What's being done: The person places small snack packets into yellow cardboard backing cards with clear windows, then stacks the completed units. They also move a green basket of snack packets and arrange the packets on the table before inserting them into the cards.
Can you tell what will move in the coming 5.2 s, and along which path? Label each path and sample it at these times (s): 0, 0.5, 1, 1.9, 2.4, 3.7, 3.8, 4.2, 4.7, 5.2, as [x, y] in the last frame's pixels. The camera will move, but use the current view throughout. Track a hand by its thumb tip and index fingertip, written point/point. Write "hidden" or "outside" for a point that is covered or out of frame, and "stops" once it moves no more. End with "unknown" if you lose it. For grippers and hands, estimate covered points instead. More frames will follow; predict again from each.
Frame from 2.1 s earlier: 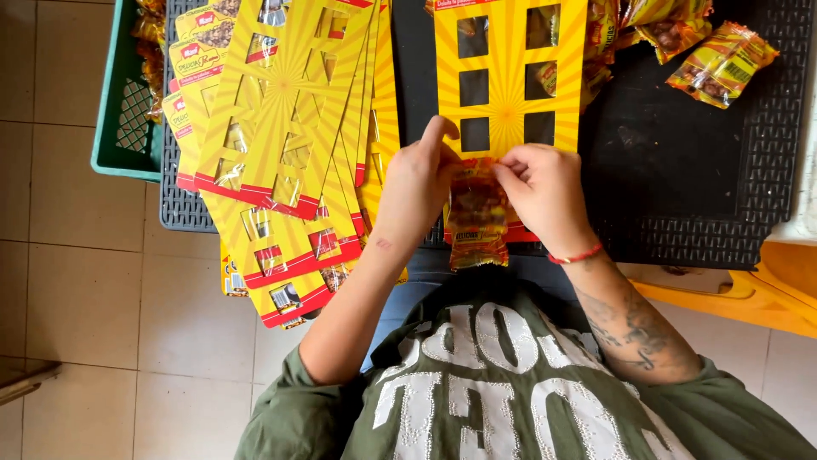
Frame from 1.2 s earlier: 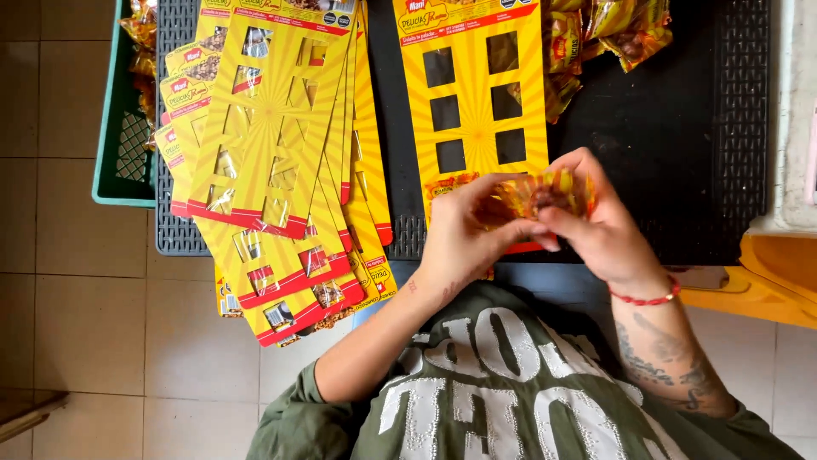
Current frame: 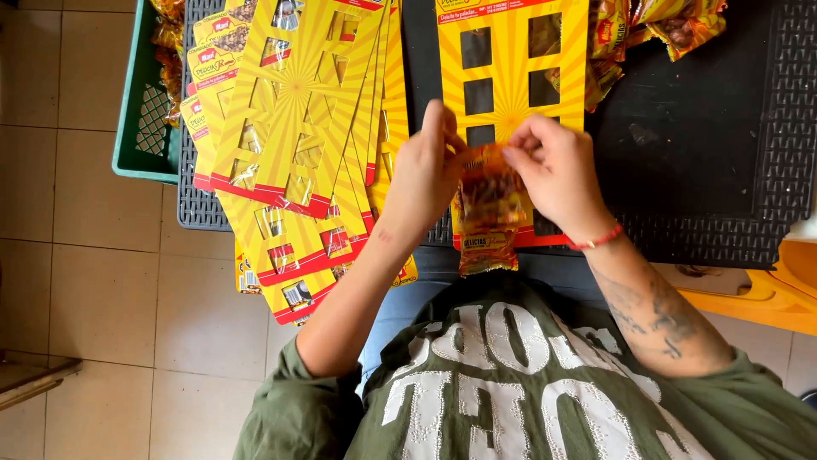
yellow cardboard backing card: [513, 100] [534, 99] [454, 87] [529, 108] stops
orange snack packet: [488, 215] [485, 206] [450, 205] [502, 202] hidden [507, 198] stops
orange snack packet: [492, 185] [488, 153] [436, 157] [504, 157] stops
orange snack packet: hidden hidden hidden outside [541, 184] [500, 111] stops
orange snack packet: hidden hidden hidden hidden [638, 39] [631, 56] [647, 71] [535, 150] [485, 60] [498, 79]
orange snack packet: hidden hidden hidden hidden hidden hidden hidden outside outside [633, 72]
left hand: [463, 153]/[454, 136] [458, 121]/[433, 75] [413, 134]/[384, 110] [483, 123]/[466, 70] [547, 200]/[542, 143] [529, 120]/[517, 101] [542, 112]/[536, 84] [533, 114]/[532, 116] [460, 38]/[455, 36] [521, 97]/[520, 61]
right hand: [506, 150]/[510, 150] [585, 74]/[588, 76] [524, 28]/[527, 28] outside [554, 157]/[565, 122] [639, 76]/[661, 56] [661, 85]/[684, 72] [549, 111]/[550, 117] [514, 30]/[515, 33] [611, 94]/[656, 61]

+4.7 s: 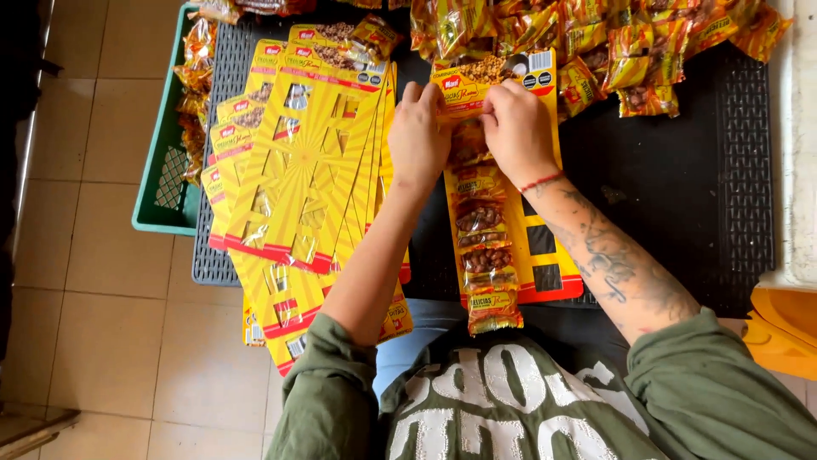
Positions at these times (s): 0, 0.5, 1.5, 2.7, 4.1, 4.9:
orange snack packet: [467, 138] [479, 157] stops
orange snack packet: [578, 87] [597, 147] [561, 306] stops
orange snack packet: hidden hidden hidden [598, 245] [552, 275] [552, 275]
orange snack packet: hidden hidden [663, 117] [663, 117] [603, 236] [571, 258]
left hand: [446, 118]/[441, 117] [501, 168]/[498, 137] [539, 274]/[543, 280] [623, 253]/[626, 233] [576, 238]/[557, 218] [549, 235]/[544, 238]
right hand: [492, 111]/[493, 114] [583, 162]/[618, 136] [565, 273]/[569, 274] [624, 246]/[632, 246] [602, 215]/[591, 196] [564, 238]/[569, 190]

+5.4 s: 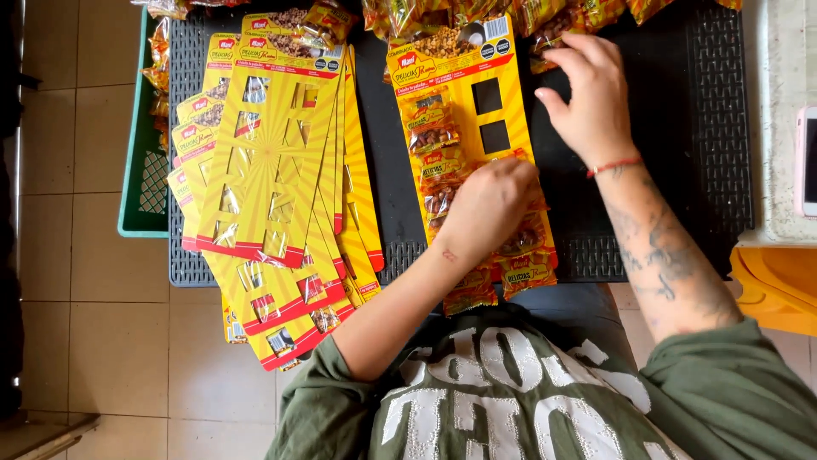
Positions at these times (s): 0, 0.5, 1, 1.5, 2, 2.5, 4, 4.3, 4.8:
yellow cardboard backing card: [468, 151] [468, 151] [468, 151] [468, 151] [468, 151] [468, 151] [439, 123] outside outside
orange snack packet: [460, 258] [460, 258] [460, 258] [460, 258] [460, 258] [460, 258] [405, 231] [312, 61] hidden
orange snack packet: [442, 201] [442, 201] [442, 201] [442, 201] hidden hidden [388, 188] outside hidden
orange snack packet: [438, 169] [438, 169] [438, 169] [438, 169] [438, 169] [438, 169] [393, 153] outside hidden
orange snack packet: [429, 124] [429, 124] [429, 124] [429, 124] [429, 124] [429, 124] [377, 105] outside hidden
orange snack packet: [527, 270] [527, 270] [527, 270] [527, 270] [527, 270] [527, 270] [497, 253] [445, 113] hidden
orange snack packet: [523, 236] [523, 236] [523, 236] [523, 236] [523, 236] [523, 236] [493, 218] [451, 63] hidden
orange snack packet: [513, 181] [511, 214] [511, 214] [511, 214] [511, 214] [511, 214] [455, 185] outside hidden
orange snack packet: [554, 41] [569, 134] [557, 199] [503, 158] [502, 156] [506, 169] [477, 134] outside hidden
orange snack packet: hidden [546, 32] [546, 32] [546, 32] [549, 54] [559, 144] [440, 69] outside hidden
left hand: [525, 176]/[524, 173] [548, 190]/[530, 155] [565, 218]/[561, 186] [459, 133]/[468, 133] [518, 151]/[504, 142] [532, 140]/[524, 137] [344, 53]/[354, 61] outside [266, 208]/[194, 179]
right hand: [540, 87]/[548, 58] [581, 148]/[582, 152] [566, 187]/[574, 183] [496, 124]/[503, 124] [541, 66]/[563, 49] [560, 149]/[603, 122] [499, 206]/[523, 118] [463, 40]/outside outside

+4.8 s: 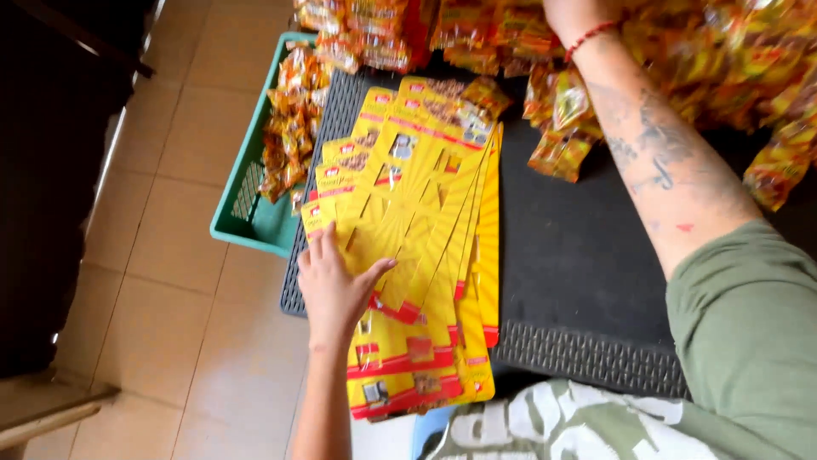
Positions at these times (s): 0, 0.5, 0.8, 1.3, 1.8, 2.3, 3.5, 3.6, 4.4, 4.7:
yellow cardboard backing card: [408, 204] [414, 204] [407, 208] [448, 251] [778, 331] [618, 288] [631, 238] stops
orange snack packet: hidden hidden hidden [781, 179] [781, 179] [812, 160] outside outside outside [637, 415]
left hand: [397, 266]/[332, 224] [375, 246]/[348, 244] [356, 211]/[360, 210] [375, 179]/[389, 153] [348, 176]/[350, 179] [624, 402]/[644, 341] outside/[651, 435] outside/[638, 446] [596, 374]/[591, 373] [590, 342]/[575, 338]
right hand: [534, 6]/outside [466, 120]/[464, 97] [455, 128]/[470, 116] [499, 243]/[515, 258] outside [720, 188]/[747, 180] [651, 455]/[665, 458] outside [620, 374]/[628, 373] [618, 351]/[628, 356]

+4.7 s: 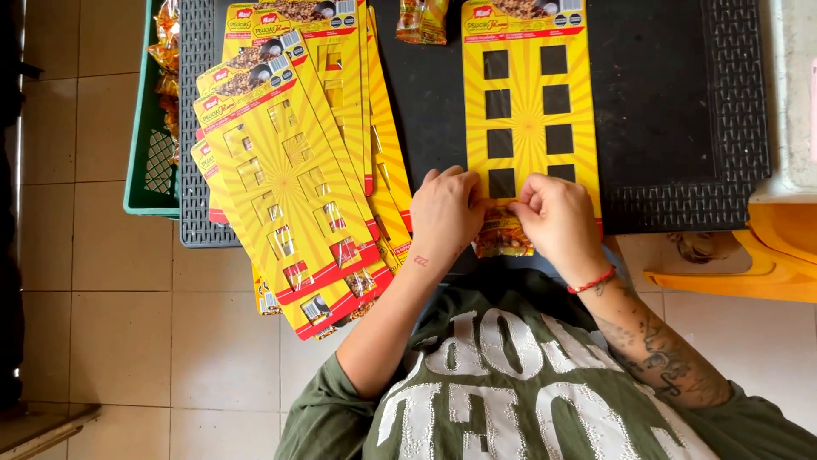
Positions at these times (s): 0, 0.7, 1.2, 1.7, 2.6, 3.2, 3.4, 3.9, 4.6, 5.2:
orange snack packet: [423, 20] outside [448, 106] [507, 191] [510, 180] [508, 187] stops
orange snack packet: hidden [556, 4] outside [738, 80] [738, 80] [570, 169] [559, 161] [557, 160] [508, 140] [508, 135]
left hand: [488, 204]/[473, 204] [423, 25]/[414, 5] [467, 132]/[461, 110] [532, 199]/[522, 184] [500, 159]/[489, 145] [576, 192]/[564, 140] [558, 195]/[531, 162] [541, 202]/[516, 147] [486, 108]/[479, 93] outside
right hand: [514, 206]/[522, 207] [483, 251]/[490, 185] [546, 2]/outside [553, 176]/[546, 173] [561, 132]/[572, 124] [613, 149]/[577, 143] [573, 157]/[571, 165] [581, 157]/[579, 163] [513, 113]/[510, 100] [535, 120]/[542, 88]

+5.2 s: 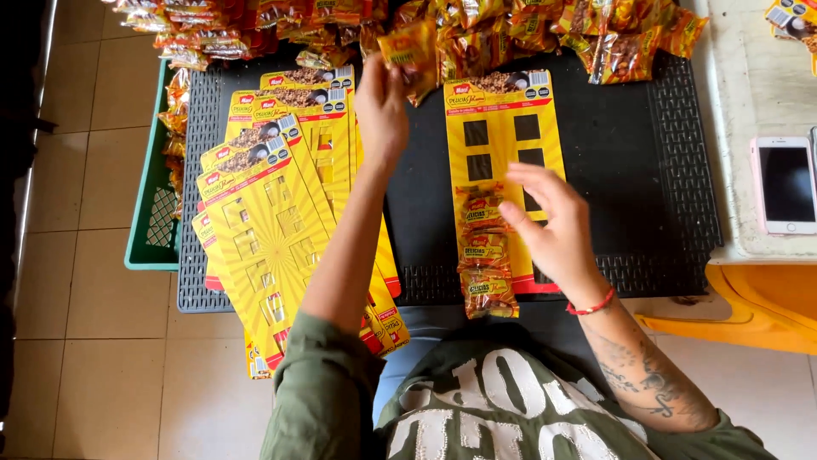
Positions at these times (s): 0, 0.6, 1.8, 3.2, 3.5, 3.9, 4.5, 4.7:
orange snack packet: [410, 57] [481, 215] [473, 183] stops
orange snack packet: hidden hidden [456, 106] [475, 154] [468, 139] stops
orange snack packet: hidden hidden [401, 77] [374, 132] [374, 132] [380, 138] [609, 289] [564, 355]
left hand: [395, 72]/[402, 64] [477, 220]/[476, 214] [455, 145]/[469, 109] [466, 132]/[458, 134] [449, 117]/[438, 106] [394, 146]/[401, 128] [497, 279]/[502, 273] [546, 337]/[541, 281]
right hand: [499, 205]/[504, 176] [490, 216]/[502, 200] [484, 142]/[479, 129] [495, 136]/[496, 130] [477, 117]/[479, 108] [462, 165]/[459, 137] [634, 256]/[638, 263] [587, 322]/[586, 318]

